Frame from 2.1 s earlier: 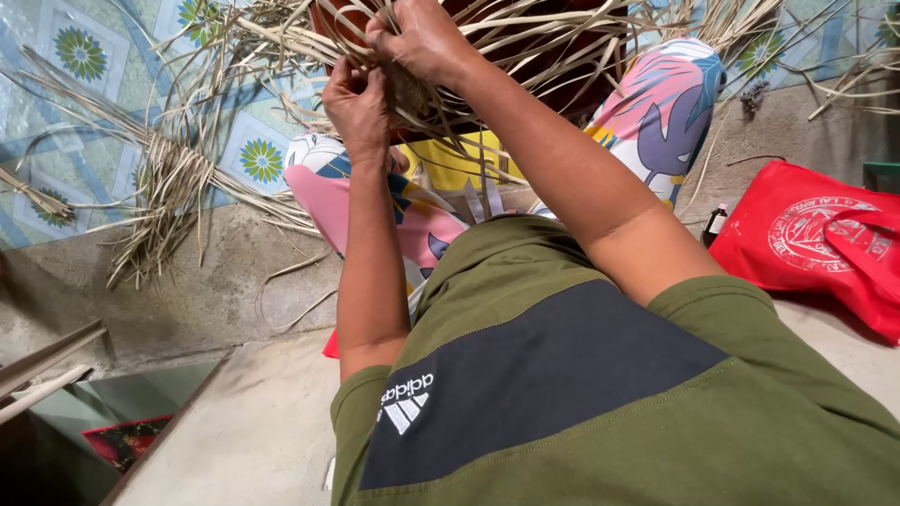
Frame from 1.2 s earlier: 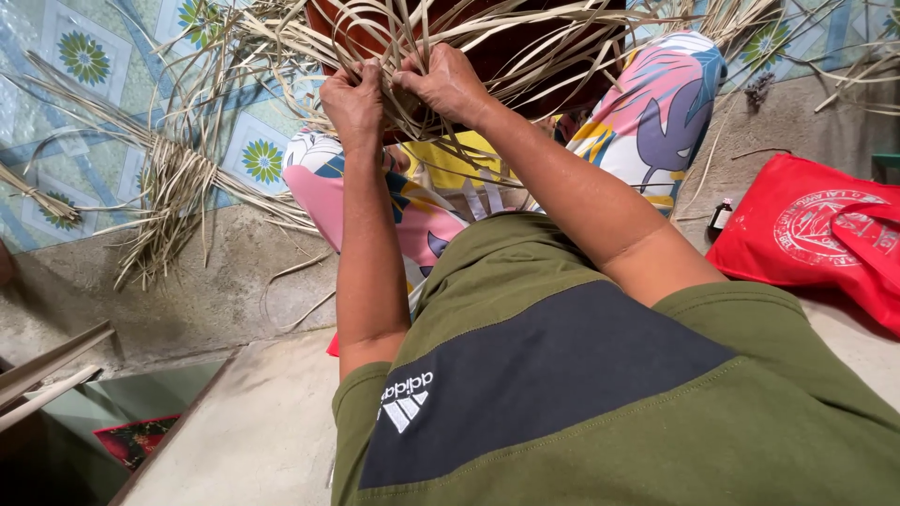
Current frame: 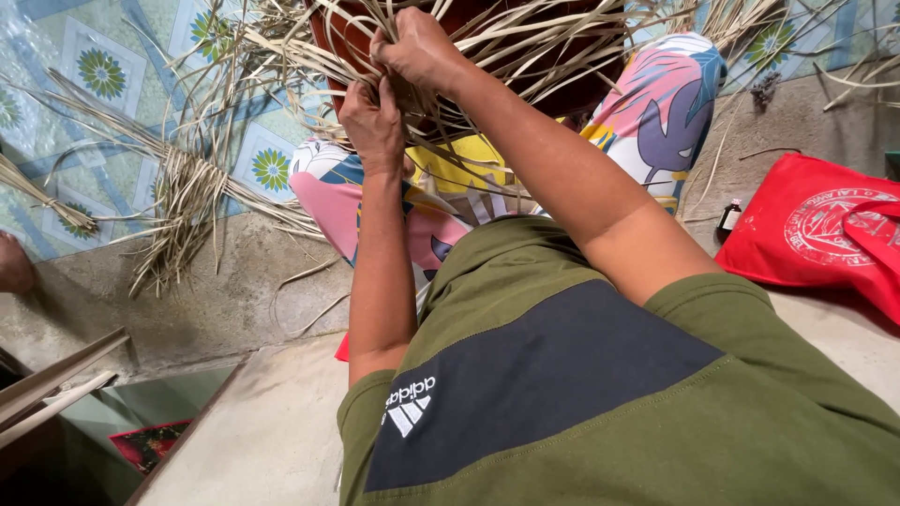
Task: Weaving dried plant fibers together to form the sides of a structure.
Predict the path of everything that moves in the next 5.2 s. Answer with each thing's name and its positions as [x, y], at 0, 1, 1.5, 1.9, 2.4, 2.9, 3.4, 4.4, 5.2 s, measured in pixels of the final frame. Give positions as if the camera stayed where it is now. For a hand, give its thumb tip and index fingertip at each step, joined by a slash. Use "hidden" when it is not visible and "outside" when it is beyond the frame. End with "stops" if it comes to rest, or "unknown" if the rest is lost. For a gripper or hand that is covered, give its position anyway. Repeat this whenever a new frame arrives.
right hand: [375, 46]/[387, 58] [384, 57]/[373, 56] [373, 68]/[371, 57] [402, 90]/[405, 86] [406, 69]/[408, 56] [415, 93]/[424, 88] [368, 60]/[375, 55] [398, 74]/[394, 60] [428, 65]/[425, 60]

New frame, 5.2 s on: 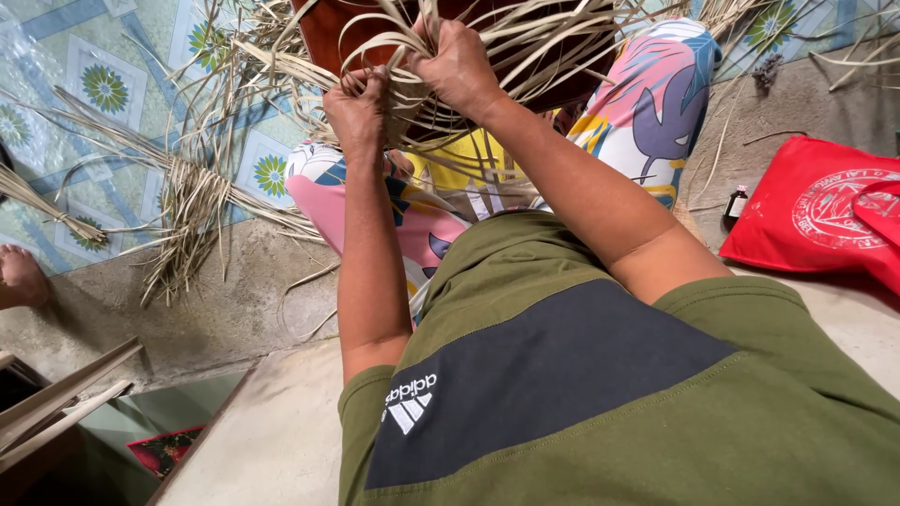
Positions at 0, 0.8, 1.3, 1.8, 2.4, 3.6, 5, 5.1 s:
partly woven dried fiber piece with long loose strands: [404, 96] [412, 95] [398, 92] [394, 86] [399, 83] [396, 79] [390, 91] [389, 95]
left hand: [379, 69]/[380, 76] [388, 77]/[391, 84] [372, 66]/[371, 76] [364, 61]/[365, 67] [370, 65]/[369, 67] [379, 44]/[366, 43] [368, 53]/[367, 58] [369, 58]/[367, 63]
right hand: [416, 59]/[411, 54] [369, 53]/[374, 55] [390, 69]/[385, 11] [420, 78]/[438, 84] [452, 60]/[453, 71] outside/[492, 1] [690, 52]/[692, 36] [688, 90]/[766, 30]

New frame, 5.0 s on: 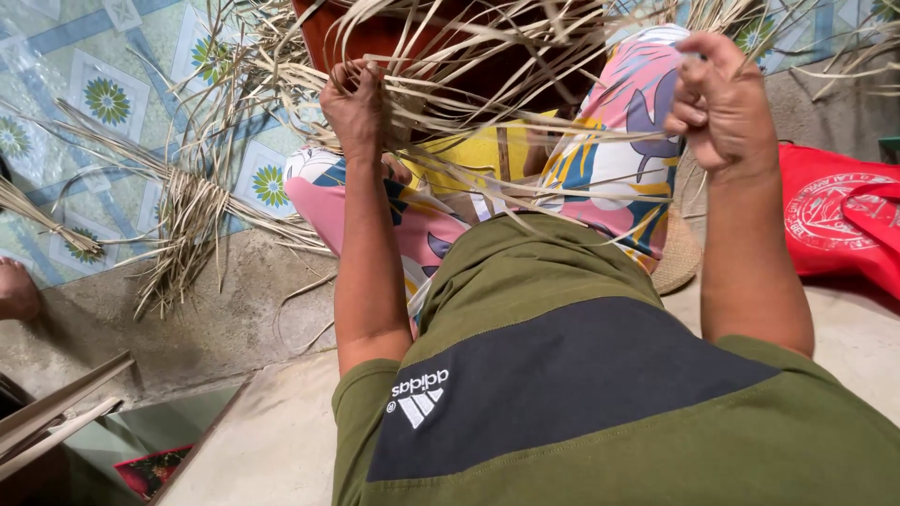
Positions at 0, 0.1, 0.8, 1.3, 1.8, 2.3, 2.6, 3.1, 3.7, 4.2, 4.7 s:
partly woven dried fiber piece with long loose strands: [394, 101] [393, 105] [401, 104] [399, 108] [393, 114] [385, 116] [386, 114] [378, 108] [369, 110] [368, 100] [370, 95]
left hand: [373, 64]/[372, 69] [374, 69]/[372, 74] [385, 70]/[388, 64] [368, 50]/[373, 41] [83, 71]/[15, 125] [62, 101]/outside [32, 77]/outside [248, 78]/[248, 75] [335, 105]/[349, 113] [338, 119]/[340, 111] [335, 118]/[333, 116]
right hand: [685, 64]/[687, 49] [684, 102]/[757, 44] [425, 134]/[428, 125] [423, 133]/[432, 136] [425, 133]/[432, 137] [418, 133]/[425, 136] [415, 132]/[424, 137] [395, 150]/[407, 108] [379, 147]/[400, 108] [416, 107]/[411, 94] [416, 115]/[418, 96]

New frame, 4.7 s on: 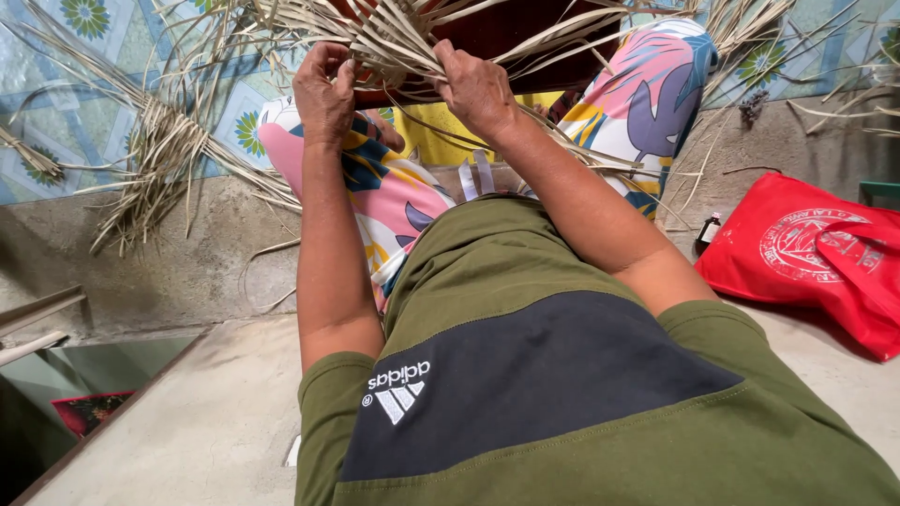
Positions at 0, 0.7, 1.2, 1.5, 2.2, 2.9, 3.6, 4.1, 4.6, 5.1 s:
partly woven dried fiber piece with long loose strands: [394, 45] [396, 36] [383, 47] [383, 58] [393, 65] [392, 78] [383, 55] [410, 51] [407, 55] [414, 63]
left hand: [352, 64]/[350, 61] outside outside [417, 27]/[392, 15] [406, 45]/[391, 32] [402, 34]/[395, 32] outside [414, 22]/outside [407, 27]/outside outside
right hand: [439, 76]/[444, 54] [433, 27]/outside [415, 54]/[416, 49] [410, 88]/[400, 57] [438, 51]/[445, 44] [432, 109]/[432, 75] [439, 53]/[427, 30] [471, 37]/[456, 13] [469, 40]/[456, 21] [471, 48]/[456, 15]

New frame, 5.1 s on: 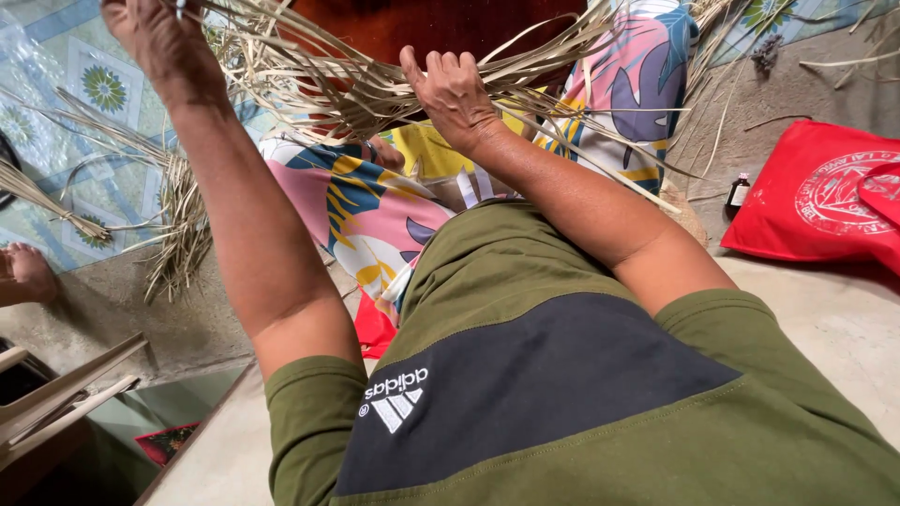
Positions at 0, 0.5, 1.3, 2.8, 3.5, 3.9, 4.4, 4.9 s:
partly woven dried fiber piece with long loose strands: [380, 93] [367, 102] [366, 98] [350, 102] [395, 51] [413, 127] [421, 136] [421, 139]
left hand: outside [348, 62]/[346, 64] [351, 65]/[353, 58] [309, 88]/[315, 93] [351, 62]/[355, 61] [371, 144]/[373, 146] [382, 153]/[382, 155] [390, 160]/[389, 160]
right hand: [435, 68]/[413, 40] [406, 124]/[392, 54] [380, 74]/[384, 63] [382, 71]/[378, 65] [434, 7]/[447, 11] [434, 81]/[429, 79] [442, 93]/[439, 89] [435, 86]/[431, 87]

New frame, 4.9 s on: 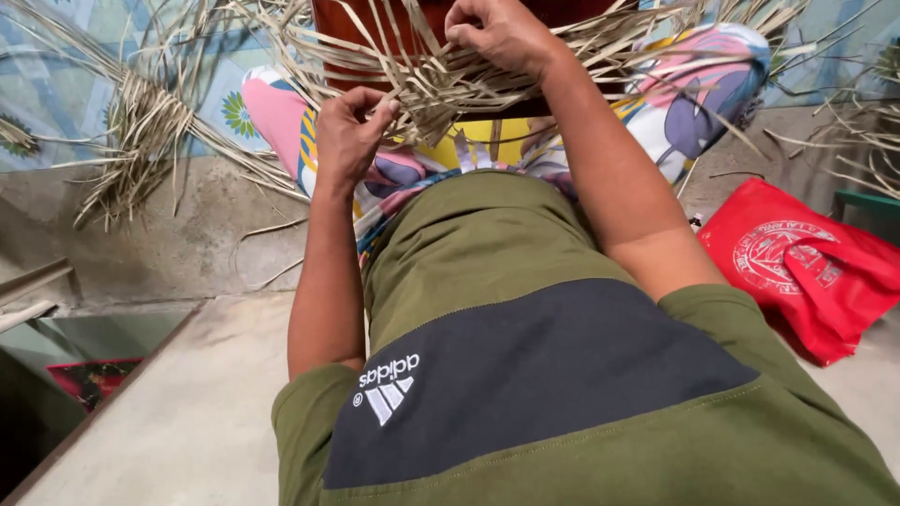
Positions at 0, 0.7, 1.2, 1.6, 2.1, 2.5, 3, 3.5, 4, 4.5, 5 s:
partly woven dried fiber piece with long loose strands: [429, 91] [427, 88] [433, 68] [420, 65] [419, 64] [421, 65] [419, 63] [418, 66] [412, 77] [418, 101] [418, 91]
left hand: [392, 107]/[391, 107] [375, 107]/[376, 112] [369, 97]/[371, 98] [357, 86]/[362, 88] [356, 84]/[357, 87] [357, 84]/[360, 89] [354, 83]/[356, 86] [352, 88]/[352, 90] [344, 89]/[344, 91] [349, 98]/[348, 102] [316, 85]/[295, 88]
right hand: [455, 35]/[450, 36] [469, 48]/[460, 43] [467, 40]/[456, 29] [468, 34]/[460, 27] [462, 25]/[454, 27] [458, 28]/[465, 50] [454, 30]/[451, 27] [459, 36]/[454, 37] [461, 54]/[423, 37] [463, 78]/[427, 74] [445, 75]/[439, 77]

